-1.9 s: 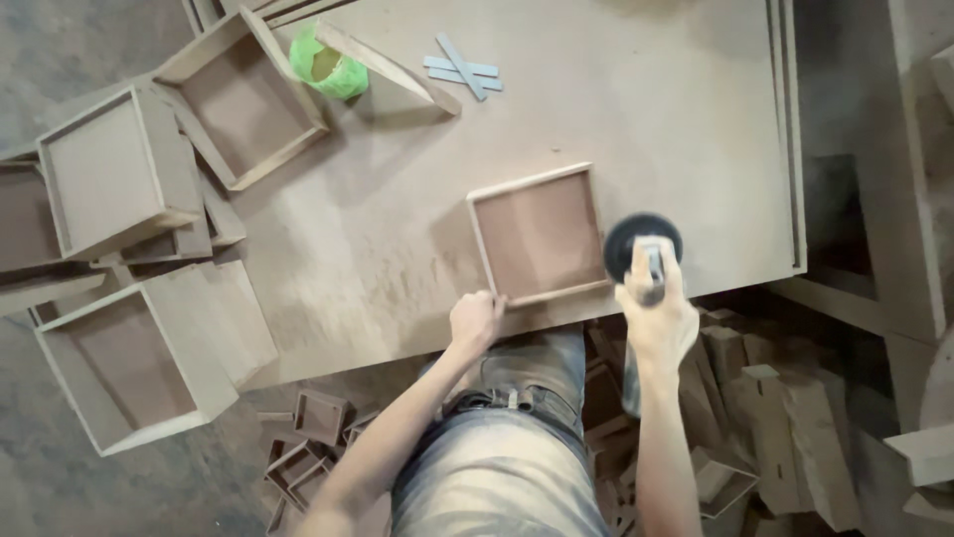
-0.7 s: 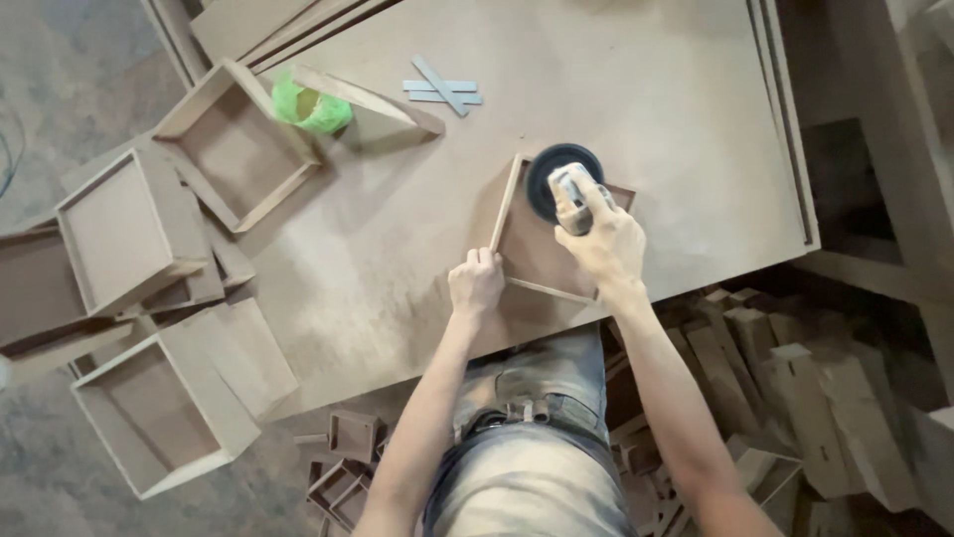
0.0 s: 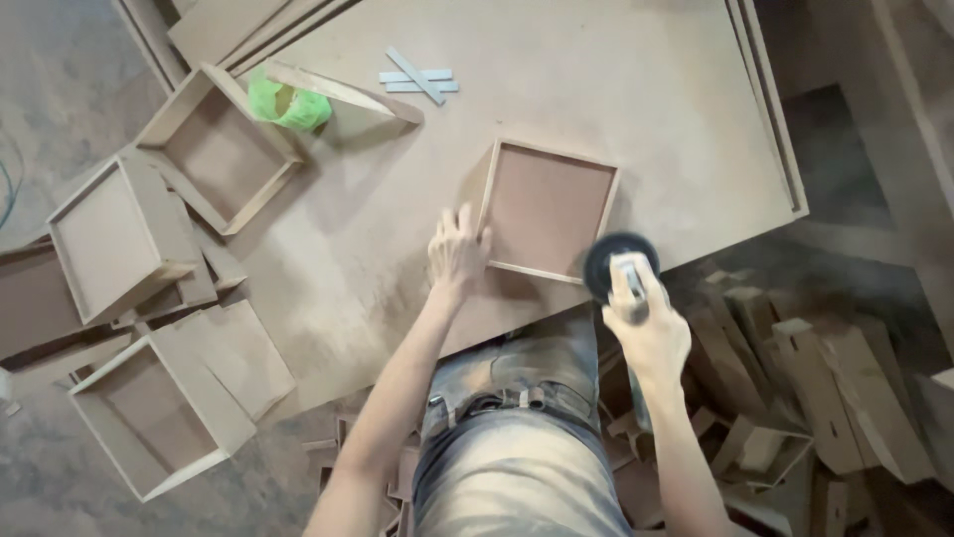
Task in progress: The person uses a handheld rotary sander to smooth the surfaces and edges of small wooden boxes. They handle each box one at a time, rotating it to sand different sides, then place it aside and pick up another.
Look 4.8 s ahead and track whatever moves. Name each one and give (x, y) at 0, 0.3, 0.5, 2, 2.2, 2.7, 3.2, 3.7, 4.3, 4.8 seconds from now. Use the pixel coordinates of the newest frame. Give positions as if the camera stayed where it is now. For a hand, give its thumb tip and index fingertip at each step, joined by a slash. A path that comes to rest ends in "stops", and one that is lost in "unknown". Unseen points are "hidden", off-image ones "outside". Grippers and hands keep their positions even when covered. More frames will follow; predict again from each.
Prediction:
handheld rotary sander with black disc: (629, 289) (635, 305) (625, 297) (462, 126) (462, 129) (594, 231) (700, 335) (756, 353) (750, 367) (781, 245)
small square wooden box: (549, 210) (552, 201) (519, 192) (467, 183) (467, 184) (472, 174) (475, 180) (532, 253) outside hidden
left hand: (488, 224)/(474, 207) (512, 131)/(513, 122) (445, 180)/(443, 182) (413, 205)/(411, 209) (413, 205)/(409, 209) (410, 196)/(404, 198) (527, 238)/(523, 237) (523, 234)/(503, 239) outside (332, 314)/(325, 314)
right hand: (604, 306)/(639, 259) (612, 322)/(655, 277) (601, 318)/(638, 271) (464, 156)/(452, 93) (463, 158)/(449, 95) (578, 254)/(599, 196) (665, 343)/(728, 308) (718, 354)/(795, 330) (716, 371)/(787, 346) (736, 257)/(843, 219)

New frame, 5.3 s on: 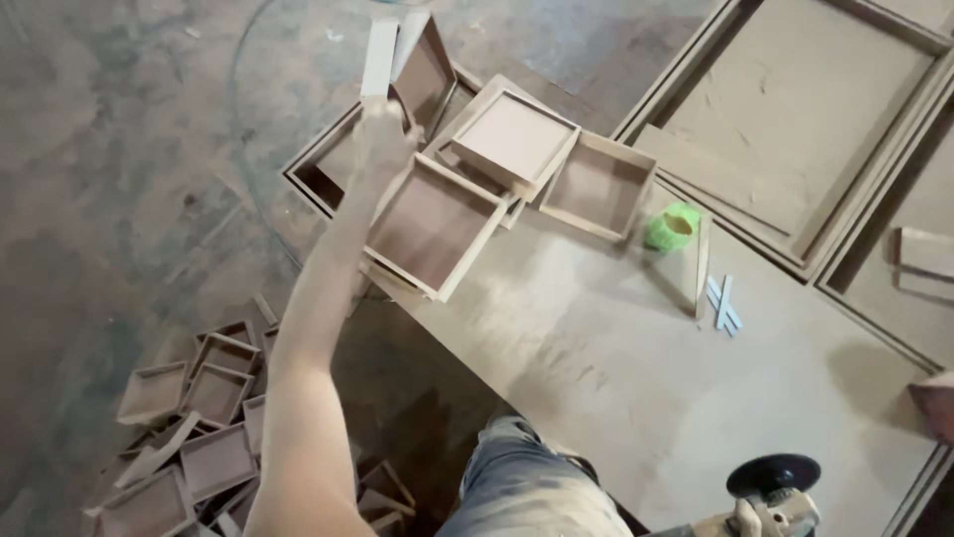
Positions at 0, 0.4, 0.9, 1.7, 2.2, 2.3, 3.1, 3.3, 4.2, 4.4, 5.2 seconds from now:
handheld rotary sander with black disc: (772, 510) hidden hidden (723, 510) outside outside outside outside outside outside outside
small square wooden box: (422, 75) (422, 75) (397, 27) (535, 258) (538, 259) (558, 265) (634, 396) (637, 394) (700, 434) stops
small square wooden box: (382, 63) (382, 63) (358, 35) (502, 294) (522, 286) stops
left hand: (422, 134)/(405, 127) (389, 77)/(352, 34) (368, 40)/outside (481, 251)/(477, 234) (537, 321)/(548, 313) (549, 321)/(570, 315) (666, 427)/(680, 415) (670, 430)/(686, 412) outside outside outside
right hand: (822, 444)/(902, 470) (831, 276)/(903, 289) (845, 264)/(916, 277) (728, 489)/(774, 513) (753, 536)/outside outside outside outside outside outside outside

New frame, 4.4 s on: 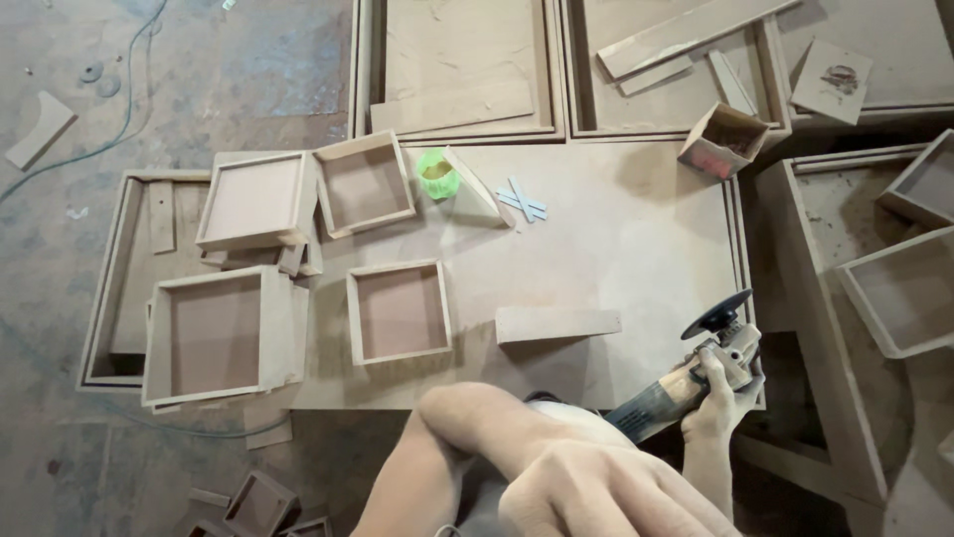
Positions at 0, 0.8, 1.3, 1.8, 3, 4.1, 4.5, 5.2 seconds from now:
handheld rotary sander with black disc: (711, 361) (719, 363) (722, 367) (657, 322) (558, 324) (647, 381) (554, 332) (556, 316)
small square wooden box: (558, 327) (558, 327) (558, 327) (553, 322) (560, 318) (513, 308) (530, 315) (533, 318)
left hand: (661, 413)/(614, 434) (750, 475)/(738, 512) (463, 321)/(456, 276) (506, 328)/(508, 307) (511, 328)/(512, 306) (481, 330)/(489, 290) (489, 326)/(488, 309) (491, 332)/(490, 309)
right hand: (704, 352)/(751, 344) (710, 356)/(744, 349) (709, 359)/(757, 351) (632, 336)/(686, 298) (554, 343)/(569, 300) (622, 394)/(671, 359) (548, 364)/(566, 306) (539, 338)/(553, 283)

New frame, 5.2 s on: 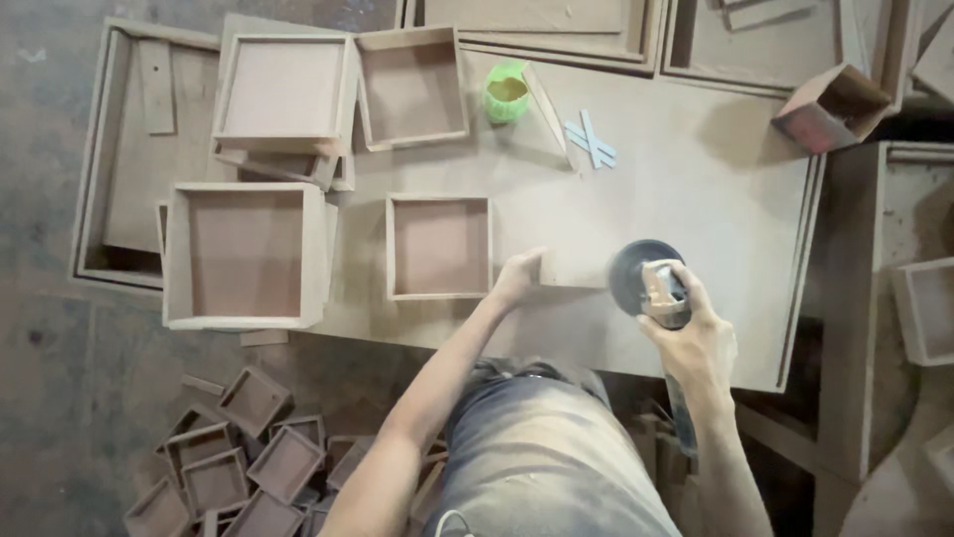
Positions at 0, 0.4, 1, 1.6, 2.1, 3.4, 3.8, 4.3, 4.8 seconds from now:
handheld rotary sander with black disc: (662, 298) (588, 291) (586, 298) (626, 300) (681, 299) (791, 389) (781, 418) (781, 395) (647, 310)
small square wooden box: (604, 272) (613, 282) (618, 281) (613, 284) (606, 286) (605, 286) (586, 281) (630, 265) (624, 288)
left hand: (550, 274)/(553, 250) (554, 271)/(557, 257) (554, 270)/(559, 252) (550, 278)/(553, 253) (548, 277)/(553, 261) (557, 276)/(559, 271) (582, 283)/(597, 261) (578, 266)/(587, 245) (571, 288)/(579, 276)
right hand: (635, 318)/(667, 260) (591, 324)/(593, 260) (587, 333)/(590, 274) (617, 327)/(634, 269) (657, 324)/(692, 267) (757, 390)/(827, 371) (749, 411)/(821, 405) (743, 391)/(818, 375) (641, 332)/(662, 288)

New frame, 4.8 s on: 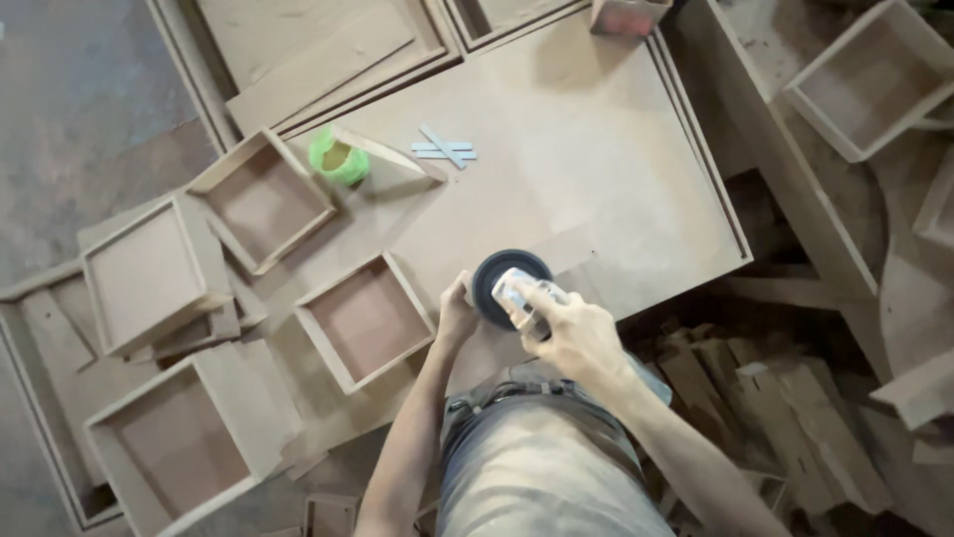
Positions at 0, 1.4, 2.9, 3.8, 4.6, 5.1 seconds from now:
handheld rotary sander with black disc: (523, 304) (678, 354) (693, 300) (509, 327) (460, 317) (488, 303)
small square wooden box: (537, 265) (498, 292) (492, 274) stops
left hand: (487, 293)/(486, 279) (513, 291)/(503, 259) (446, 300)/(445, 287) (443, 299)/(437, 281) (448, 297)/(442, 285) (451, 305)/(435, 291)
right hand: (529, 326)/(525, 276) (647, 366)/(704, 326) (662, 315)/(715, 264) (505, 360)/(510, 295) (467, 347)/(453, 285) (489, 335)/(483, 270)

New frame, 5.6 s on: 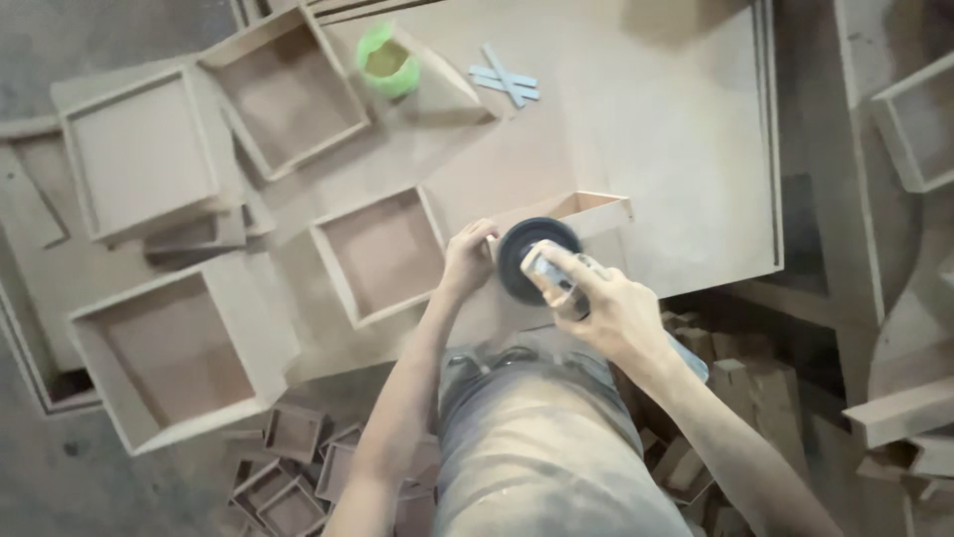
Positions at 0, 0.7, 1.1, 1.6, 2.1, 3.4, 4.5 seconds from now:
handheld rotary sander with black disc: (553, 277) (626, 252) (600, 266) (567, 281) (770, 343) (673, 313) (498, 155)
small square wooden box: (559, 224) (553, 236) (555, 231) (548, 224) (554, 230) (527, 198) (522, 198)
left hand: (494, 241)/(496, 233) (504, 251)/(499, 246) (503, 254)/(502, 246) (490, 247)/(491, 238) (516, 268)/(510, 238) (502, 240)/(477, 250) (481, 247)/(472, 255)
right hand: (556, 303)/(552, 243) (615, 284)/(640, 222) (583, 301)/(607, 236) (569, 312)/(569, 255) (730, 345)/(807, 319) (644, 326)/(695, 283) (495, 185)/(493, 131)

